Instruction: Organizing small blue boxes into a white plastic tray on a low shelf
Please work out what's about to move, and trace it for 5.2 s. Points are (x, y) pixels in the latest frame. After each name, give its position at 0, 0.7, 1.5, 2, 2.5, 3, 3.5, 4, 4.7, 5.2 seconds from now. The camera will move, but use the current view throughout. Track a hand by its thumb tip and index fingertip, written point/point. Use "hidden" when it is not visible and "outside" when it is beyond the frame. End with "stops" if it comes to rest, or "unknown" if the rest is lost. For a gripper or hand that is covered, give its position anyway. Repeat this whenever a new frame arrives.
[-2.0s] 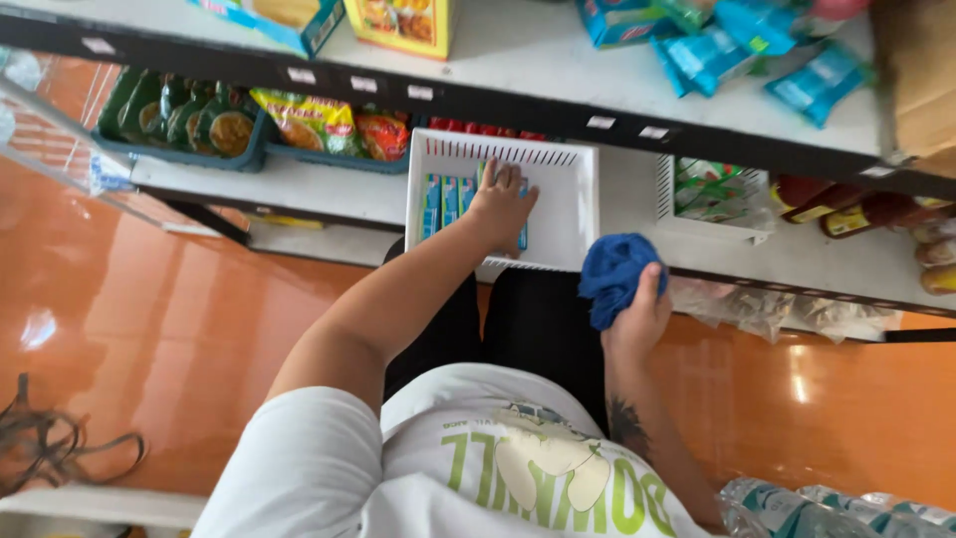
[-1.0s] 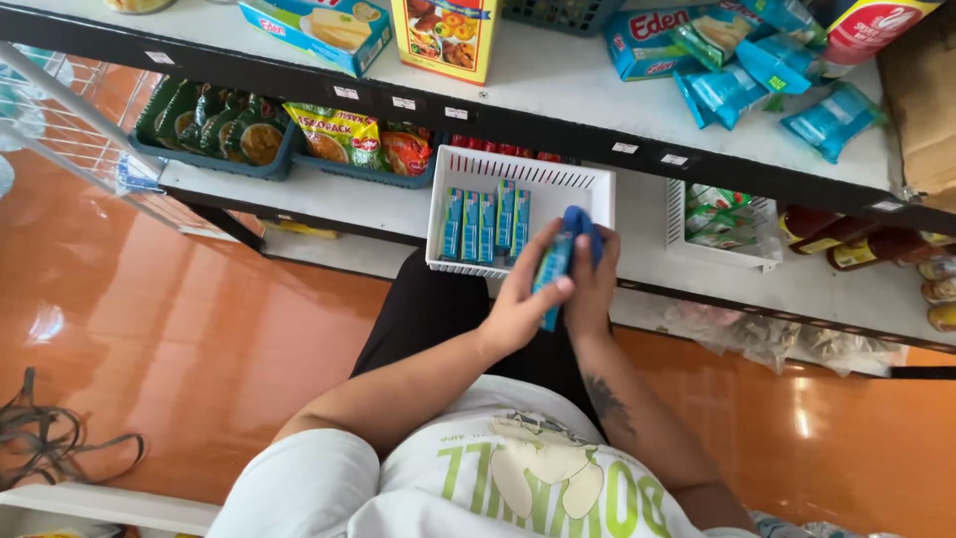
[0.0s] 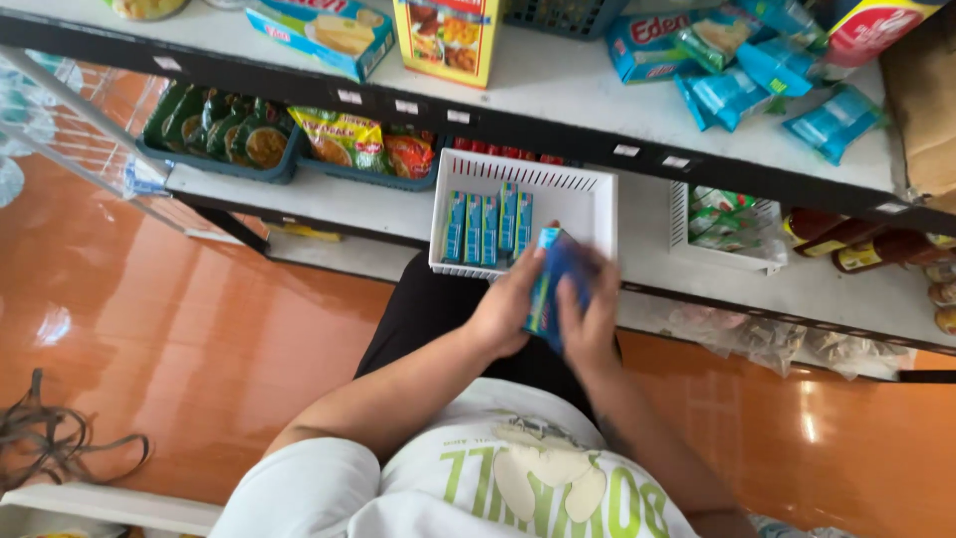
blue cleaning cloth: (568, 284) (552, 320) (607, 308) (576, 281) (551, 299) (584, 278) (564, 235) (625, 288) (542, 278) (551, 271)
blue Eden cheese box: (544, 278) (349, 36) (339, 25) stops
blue Eden cheese box: (523, 224) (523, 224) (528, 230) (581, 229) (541, 264) (553, 299) (382, 177) (339, 16) hidden hidden
left hand: (544, 239)/(556, 228) (350, 63)/(328, 11) (521, 272)/(545, 204) (551, 297)/(587, 192) (531, 333)/(552, 224) (557, 352)/(549, 249) (307, 239)/(380, 70) (374, 8)/outside (559, 256)/(547, 247) (547, 276)/(520, 267)
right hand: (560, 278)/(588, 250) (560, 310)/(548, 285) (631, 294)/(623, 284) (575, 285)/(587, 254) (553, 293)/(558, 260) (599, 275)/(586, 285) (613, 282)/(600, 255) (620, 252)/(602, 239) (619, 272)/(574, 264) (557, 303)/(584, 261)

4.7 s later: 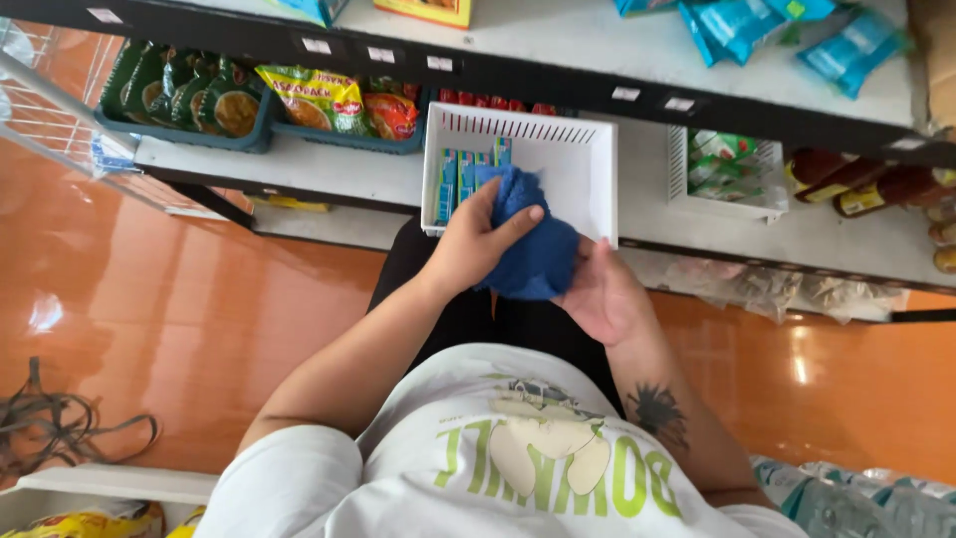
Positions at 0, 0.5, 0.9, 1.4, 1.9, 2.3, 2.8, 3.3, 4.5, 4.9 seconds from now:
blue cleaning cloth: (529, 244) (539, 236) (571, 279) (596, 243) (561, 203) (581, 197) (586, 269) (559, 268) (580, 224) (532, 236)
blue Eden cheese box: (502, 152) (502, 152) (502, 152) (515, 174) (533, 231) (581, 254) (568, 42) (601, 52) (563, 13) (563, 13)
blue Eden cheese box: (482, 161) (482, 161) (482, 161) (482, 161) (482, 161) (482, 161) (482, 161) hidden (475, 170) (534, 172)
left hand: (546, 219)/(533, 210) (534, 241)/(504, 233) (507, 216)/(496, 159) (515, 215)/(534, 130) (546, 270)/(532, 144) (577, 310)/(596, 193) (653, 76)/outside outside (498, 183)/(500, 161) (532, 202)/(517, 164)
right hand: (612, 232)/(564, 225) (547, 269)/(574, 222) (586, 268)/(583, 257) (625, 259)/(615, 230) (551, 238)/(559, 198) (625, 216)/(600, 211) (626, 261)/(586, 234) (597, 252)/(572, 236) (606, 213)/(601, 206) (537, 246)/(555, 209)

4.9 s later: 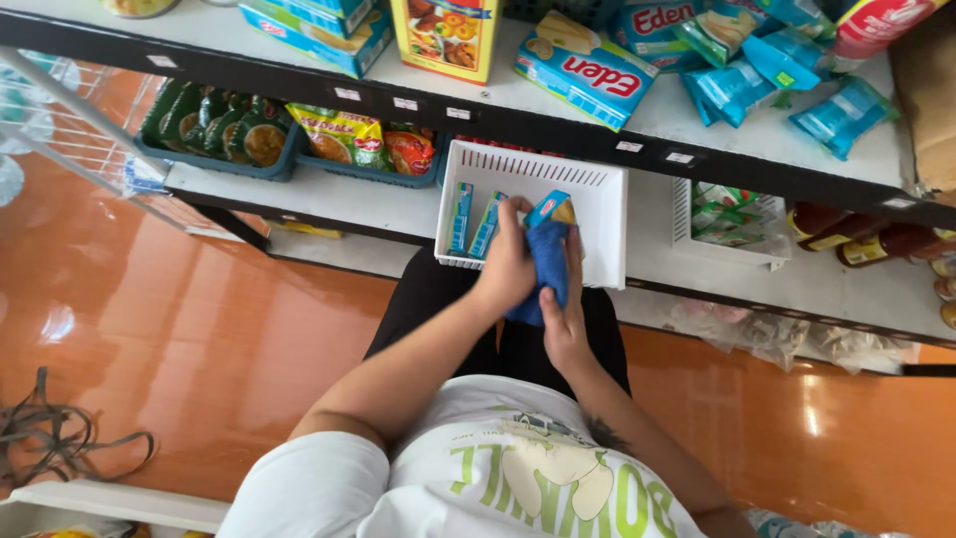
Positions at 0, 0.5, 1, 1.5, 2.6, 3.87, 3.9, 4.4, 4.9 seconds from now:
blue cleaning cloth: (544, 272) (546, 252) (651, 266) (628, 204) (621, 204) (611, 239) (608, 241) (546, 281) (548, 279)
blue Eden cheese box: (548, 212) (519, 206) (594, 180) (597, 52) (600, 37) stops
blue Eden cheese box: (485, 224) hidden hidden hidden (579, 237) (562, 268) (556, 268) (564, 231) (577, 220)
left hand: (545, 240)/(532, 204) (513, 227)/(485, 190) (565, 214)/(526, 124) (570, 91)/(574, 58) (583, 263)/(577, 218) (558, 259)/(576, 234) (546, 244)/(565, 231) (529, 229)/(548, 264) (544, 224)/(572, 226)
right hand: (549, 282)/(566, 248) (549, 265)/(564, 228) (663, 230)/(661, 197) (637, 185)/(641, 159) (613, 211)/(615, 202) (592, 238)/(601, 206) (577, 251)/(594, 216) (533, 302)/(538, 254) (542, 298)/(558, 256)

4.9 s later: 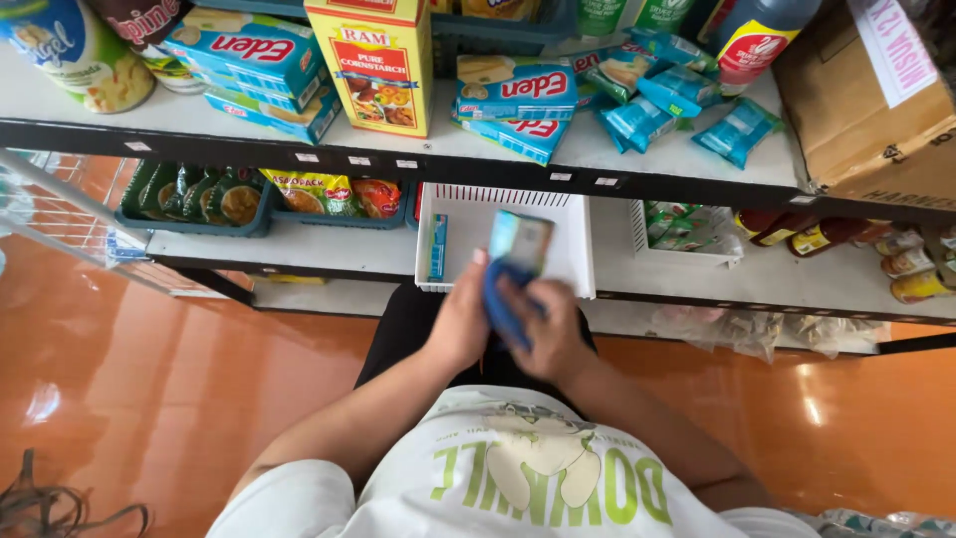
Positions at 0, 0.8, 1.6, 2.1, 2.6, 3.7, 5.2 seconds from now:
blue cleaning cloth: (505, 302) (599, 169) (532, 301) (526, 224) (525, 231) (534, 251) (485, 291)
blue Eden cheese box: (520, 244) (542, 88) (525, 92) (525, 92) (525, 92) (525, 92) (561, 96)
blue Eden cheese box: (438, 247) (438, 247) (434, 240) (497, 264) (498, 288) (460, 270) (384, 275)
left hand: (488, 251)/(517, 249) (504, 120)/(520, 74) (439, 258)/(432, 231) (518, 275)/(497, 234) (494, 282)/(499, 254) (440, 261)/(459, 239) (528, 121)/(535, 74)
right hand: (502, 321)/(510, 279) (620, 116)/(573, 113) (543, 262)/(519, 282) (517, 226)/(520, 222) (518, 231)/(532, 206) (531, 227)/(540, 224) (482, 282)/(484, 263)

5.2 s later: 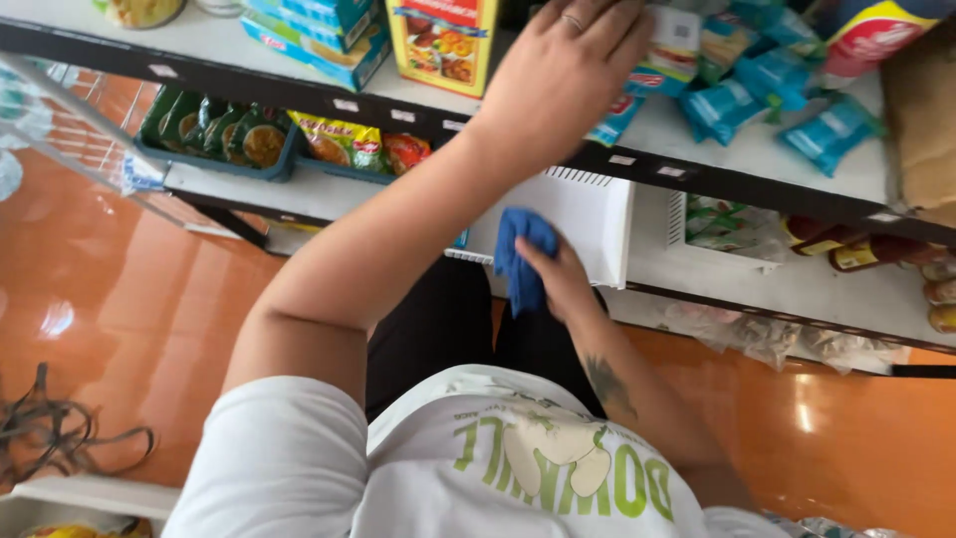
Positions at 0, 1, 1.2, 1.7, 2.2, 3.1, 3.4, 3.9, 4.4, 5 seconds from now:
blue cleaning cloth: (523, 257) (517, 284) (542, 318) (573, 283) (507, 270) (575, 278) (624, 264) (571, 225) (587, 235) (566, 258)
blue Eden cheese box: (577, 69) (577, 69) (577, 69) (577, 69) (577, 69) (633, 50) (636, 164) (562, 254) (554, 244) (546, 218)
blue Eden cheese box: (665, 48) (518, 230) (501, 242) (531, 241) (478, 212) (504, 223) stops
blue Eden cheese box: (462, 239) (462, 239) (462, 239) (462, 218) (462, 210) (493, 219) stops
left hand: (622, 72)/(646, 15) (500, 245)/(513, 238) (479, 219)/(500, 226) (503, 235)/(497, 197) (461, 215)/(458, 170) (557, 70)/(578, 21) (527, 233)/(512, 176) (527, 287)/(510, 262) (518, 256)/(512, 246) (499, 194)/(513, 175)
right hand: (522, 246)/(525, 227) (513, 281)/(510, 246) (542, 301)/(532, 285) (550, 236)/(543, 241) (471, 234)/(491, 215) (613, 241)/(566, 242) (630, 268)/(655, 240) (577, 213)/(560, 199) (577, 231)/(590, 206) (546, 236)/(568, 216)

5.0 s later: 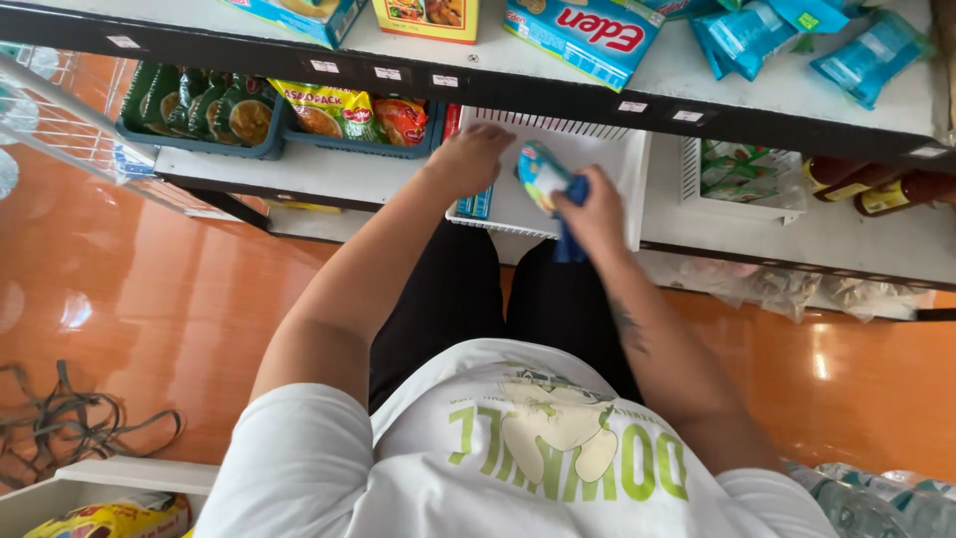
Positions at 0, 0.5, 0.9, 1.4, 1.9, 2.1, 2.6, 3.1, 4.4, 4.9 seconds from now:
blue cleaning cloth: (571, 221) (539, 239) (548, 250) (584, 244) (555, 240) (550, 240) (520, 232) (586, 205) (567, 222) (643, 209)
blue Eden cheese box: (583, 30) (583, 30) (583, 30) (598, 107) (539, 245) (538, 250) (500, 191) (560, 164) hidden (514, 203)
blue Eden cheese box: (544, 176) (498, 184) (490, 155) (490, 155) (490, 155) (490, 155) (490, 155) (490, 155) hidden hidden
left hand: (497, 157)/(511, 135) (490, 177)/(510, 143) (566, 210)/(580, 193) (586, 113)/(624, 54) (533, 255)/(546, 214) (532, 250)/(544, 215) (492, 158)/(487, 116) (521, 160)/(507, 167) (647, 86)/(653, 46) (625, 43)/outside
right hand: (549, 198)/(571, 176) (504, 225)/(513, 194) (524, 209)/(527, 184) (603, 229)/(585, 211) (565, 203)/(545, 173) (565, 217)/(551, 186) (529, 228)/(526, 189) (577, 180)/(605, 145) (555, 205)/(553, 180) (650, 193)/(658, 163)

